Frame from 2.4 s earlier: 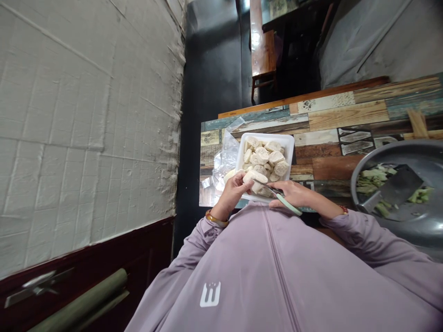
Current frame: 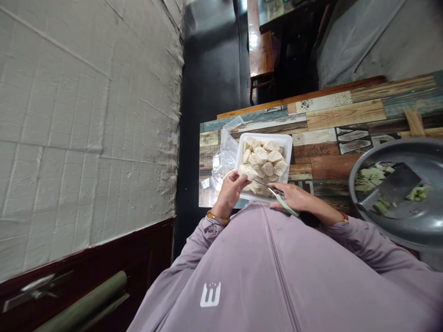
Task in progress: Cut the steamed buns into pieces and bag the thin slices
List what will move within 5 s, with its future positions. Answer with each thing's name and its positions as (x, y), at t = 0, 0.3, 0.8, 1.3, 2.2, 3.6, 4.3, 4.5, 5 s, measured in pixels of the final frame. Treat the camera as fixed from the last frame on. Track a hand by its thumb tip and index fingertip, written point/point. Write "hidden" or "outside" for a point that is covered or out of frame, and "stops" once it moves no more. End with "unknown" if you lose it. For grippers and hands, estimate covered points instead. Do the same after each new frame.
small piece of white steamed bun: (246, 172) (247, 174) (246, 173) (248, 174) (248, 176) (247, 179) (243, 164) stops
left hand: (248, 176)/(243, 175) (250, 177)/(248, 177) (249, 176)/(247, 178) (250, 175)/(248, 178) (253, 180)/(248, 182) (246, 180)/(245, 178) (232, 164)/(231, 163) (223, 171)/(223, 173) (234, 182)/(233, 172)
right hand: (271, 206)/(266, 186) (269, 205)/(263, 186) (268, 199)/(264, 192) (268, 204)/(264, 189) (265, 199)/(262, 191) (269, 194)/(267, 189) (273, 196)/(272, 190) (271, 199)/(271, 192) (266, 194)/(270, 189)

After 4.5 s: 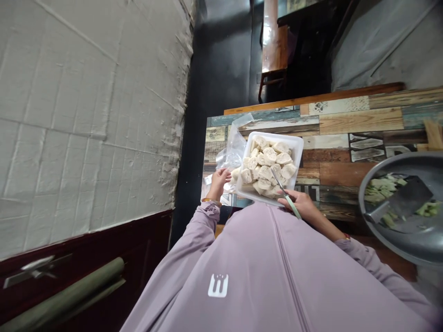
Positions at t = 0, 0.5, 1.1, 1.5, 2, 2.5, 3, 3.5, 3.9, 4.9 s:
green-handled scissors: (286, 195) (284, 193) (278, 191) (279, 194) (290, 195) (294, 195) (294, 198) (294, 199) (288, 198) (294, 194)
white steamed bun: (235, 174) (235, 171) (221, 176) (241, 179) (264, 181) (271, 183) (274, 184) (276, 187) (275, 191) (261, 187)
left hand: (230, 168)/(229, 170) (238, 180)/(238, 170) (229, 176)/(227, 170) (245, 179)/(248, 171) (263, 184)/(263, 171) (270, 186)/(269, 177) (269, 181)/(270, 176) (273, 185)/(273, 179) (273, 188)/(272, 183) (254, 177)/(257, 177)
right hand: (278, 201)/(277, 194) (274, 196)/(277, 191) (268, 195)/(271, 188) (274, 202)/(272, 188) (284, 209)/(279, 185) (288, 203)/(281, 192) (289, 206)/(284, 191) (288, 209)/(283, 191) (283, 205)/(276, 193) (290, 201)/(286, 197)

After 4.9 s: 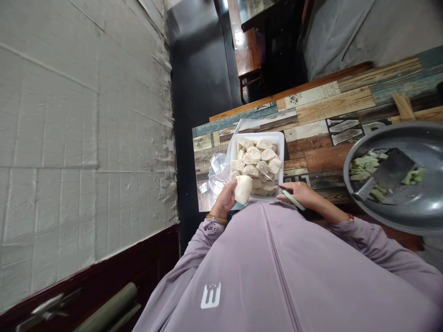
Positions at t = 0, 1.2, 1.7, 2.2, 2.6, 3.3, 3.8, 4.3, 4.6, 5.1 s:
green-handled scissors: (281, 189) (278, 193) (277, 194) (278, 194) (280, 194) (274, 194) (274, 195) (276, 197) (270, 197) (271, 195)
left hand: (239, 179)/(244, 179) (246, 189)/(246, 175) (247, 191)/(249, 178) (246, 189)/(248, 175) (249, 189)/(250, 179) (252, 189)/(253, 181) (251, 190)/(253, 181) (248, 188)/(251, 184) (252, 192)/(255, 187) (251, 191)/(252, 188)
right hand: (278, 197)/(276, 193) (275, 206)/(268, 185) (273, 205)/(266, 192) (273, 202)/(270, 194) (278, 206)/(271, 189) (270, 207)/(261, 187) (270, 202)/(266, 193) (272, 207)/(267, 192) (265, 206)/(262, 195) (267, 202)/(268, 201)

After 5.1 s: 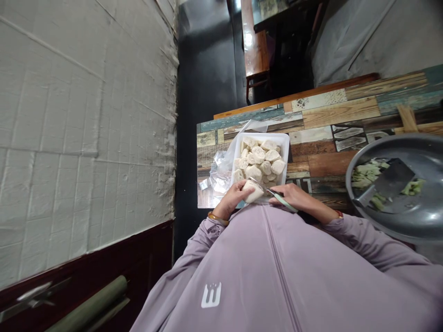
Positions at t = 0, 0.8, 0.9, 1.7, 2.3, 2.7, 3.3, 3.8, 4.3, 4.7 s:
green-handled scissors: (274, 195) (283, 193) (282, 192) (279, 193) (280, 193) (280, 194) (279, 194) stops
white steamed bun: (253, 191) (247, 180) (248, 180) (249, 181) (247, 180) (248, 182) (251, 184) (253, 185) (253, 187) (251, 182)
left hand: (256, 189)/(256, 186) (247, 181)/(247, 171) (249, 181)/(249, 171) (252, 182)/(255, 173) (249, 181)/(250, 172) (250, 184)/(250, 174) (252, 185)/(255, 176) (256, 185)/(257, 177) (256, 187)/(257, 180) (251, 181)/(251, 177)
right hand: (270, 201)/(271, 201) (278, 203)/(273, 185) (278, 204)/(272, 184) (273, 202)/(267, 188) (276, 203)/(270, 189) (276, 204)/(269, 188) (276, 207)/(267, 187) (275, 207)/(265, 187) (271, 201)/(264, 192) (272, 200)/(268, 188)

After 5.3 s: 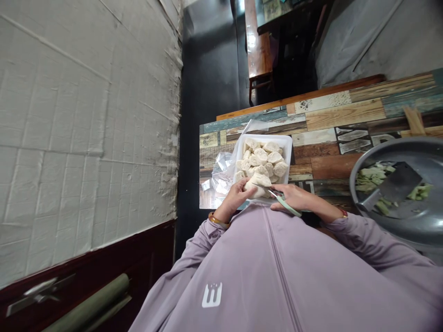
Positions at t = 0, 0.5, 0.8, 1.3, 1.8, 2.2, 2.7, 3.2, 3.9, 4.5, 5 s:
white steamed bun: (255, 187) (251, 187) (251, 188) (248, 186) (246, 179) (248, 181) (247, 181) (245, 180) (248, 183) stops
left hand: (257, 188)/(257, 182) (255, 187)/(254, 181) (254, 188)/(253, 180) (249, 185)/(250, 179) (247, 182)/(245, 173) (251, 185)/(249, 177) (251, 183)/(248, 179) (247, 181)/(246, 177) (254, 187)/(250, 182) (249, 186)/(248, 180) (253, 187)/(252, 182)
right hand: (272, 206)/(265, 189) (272, 202)/(268, 197) (276, 206)/(270, 197) (276, 203)/(270, 192) (275, 209)/(269, 190) (271, 208)/(265, 190) (268, 204)/(266, 200) (270, 206)/(267, 194) (265, 205)/(261, 192) (271, 207)/(266, 199) (267, 207)/(261, 191)

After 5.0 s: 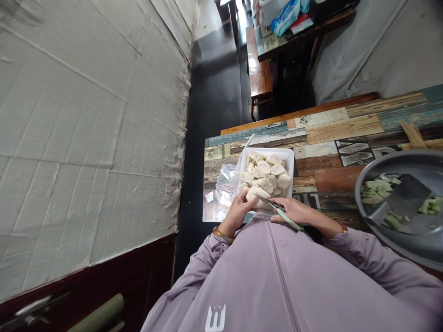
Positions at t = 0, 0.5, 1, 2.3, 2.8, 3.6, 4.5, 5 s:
left hand: (258, 199)/(257, 193) (257, 195)/(256, 190) (262, 197)/(262, 196) (249, 192)/(247, 187) (255, 194)/(255, 189) (255, 194)/(255, 196) (257, 198)/(254, 199) (257, 200)/(254, 204)
right hand: (273, 219)/(266, 203) (275, 220)/(270, 205) (270, 214)/(269, 211) (277, 222)/(272, 201) (275, 222)/(270, 203) (273, 217)/(270, 212) (273, 223)/(267, 205) (270, 218)/(270, 217)

